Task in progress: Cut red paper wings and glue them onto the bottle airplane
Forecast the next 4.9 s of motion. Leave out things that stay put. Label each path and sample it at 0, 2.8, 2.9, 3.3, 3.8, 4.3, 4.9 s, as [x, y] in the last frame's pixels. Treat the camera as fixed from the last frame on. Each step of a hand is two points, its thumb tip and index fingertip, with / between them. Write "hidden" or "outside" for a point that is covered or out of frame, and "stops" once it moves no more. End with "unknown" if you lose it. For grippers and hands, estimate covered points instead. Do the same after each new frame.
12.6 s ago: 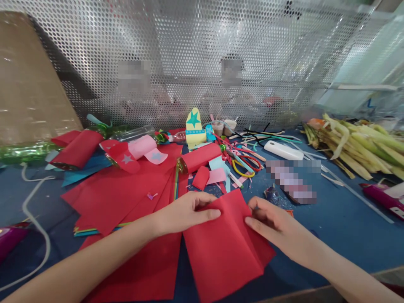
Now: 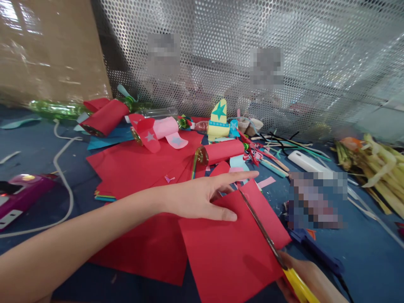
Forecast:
red paper sheet: [229, 251] [222, 259] [222, 259] [213, 264] [208, 267] [202, 249] [179, 199]
narrow red paper strip: [266, 215] [258, 222] [258, 222] [268, 232] [251, 252] [244, 229] [255, 238]
left hand: [241, 222]/[259, 175] [238, 236]/[247, 203] [238, 236]/[247, 203] [234, 244]/[245, 206] [235, 239]/[243, 227] [223, 214]/[239, 209] [233, 214]/[237, 207]

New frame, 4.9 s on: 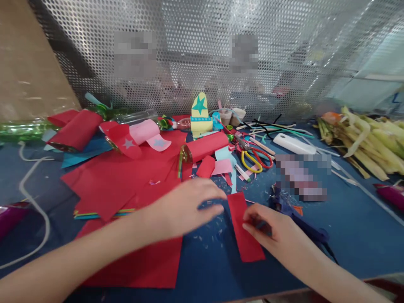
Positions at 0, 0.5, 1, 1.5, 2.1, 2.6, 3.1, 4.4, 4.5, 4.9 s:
white marker with green end: [242, 172] [242, 172] [242, 172] [243, 166] [260, 210] [258, 208] [256, 212] [254, 210] [250, 208] [248, 150]
dark blue glue gun: [297, 219] [295, 215] [287, 206] stops
left hand: [218, 209]/[223, 200] [238, 258]/[250, 234] [238, 255]/[247, 230] [237, 260]/[246, 229] [251, 299]/[243, 241] [252, 295]/[245, 243] [251, 291]/[246, 244] [248, 285]/[245, 243] [244, 274]/[244, 242] [234, 245]/[242, 238]
right hand: [248, 222]/[243, 220] [289, 221]/[289, 202] [282, 193]/[281, 183] [244, 169]/[237, 161] [244, 196]/[247, 213] [237, 198]/[251, 209] [236, 203]/[247, 213] [240, 203]/[237, 201] [242, 202]/[235, 195] [248, 155]/[243, 147]

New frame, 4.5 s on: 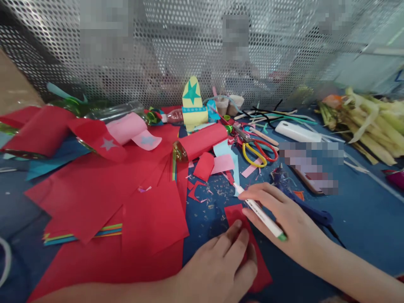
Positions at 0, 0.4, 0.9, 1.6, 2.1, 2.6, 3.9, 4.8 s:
white marker with green end: [261, 214] [251, 142] [234, 138] stops
cream pen: hidden hidden hidden hidden hidden hidden [273, 220] [280, 227]
left hand: [259, 293]/[254, 250] [243, 257]/[252, 247] [243, 251]/[242, 232] [243, 248]/[240, 230] [243, 250]/[247, 244] [243, 255]/[247, 243] outside/[256, 259] outside/[257, 261]
right hand: [250, 207]/[242, 200] [250, 148]/[244, 139] [229, 144]/[227, 137] [250, 140]/[251, 139] [258, 149]/[258, 147] [258, 137]/[257, 135] [244, 209]/[259, 217] [249, 212]/[265, 223]

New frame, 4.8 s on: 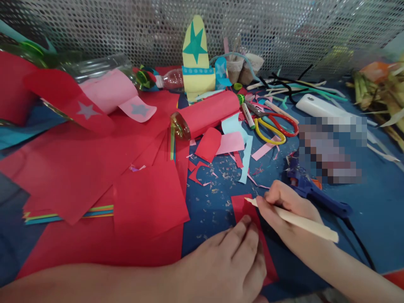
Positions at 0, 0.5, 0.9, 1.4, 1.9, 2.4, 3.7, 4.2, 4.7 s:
cream pen: [294, 220] [294, 221] [305, 230] [285, 225] [283, 223] [301, 234] hidden hidden hidden
right hand: [256, 199]/[276, 213] [255, 204]/[268, 206] [262, 210]/[280, 221] [249, 211]/[260, 219] [250, 209]/[258, 218] [262, 209]/[278, 220] [268, 107]/[264, 105] [268, 109]/[267, 107] [275, 112]/[261, 120]

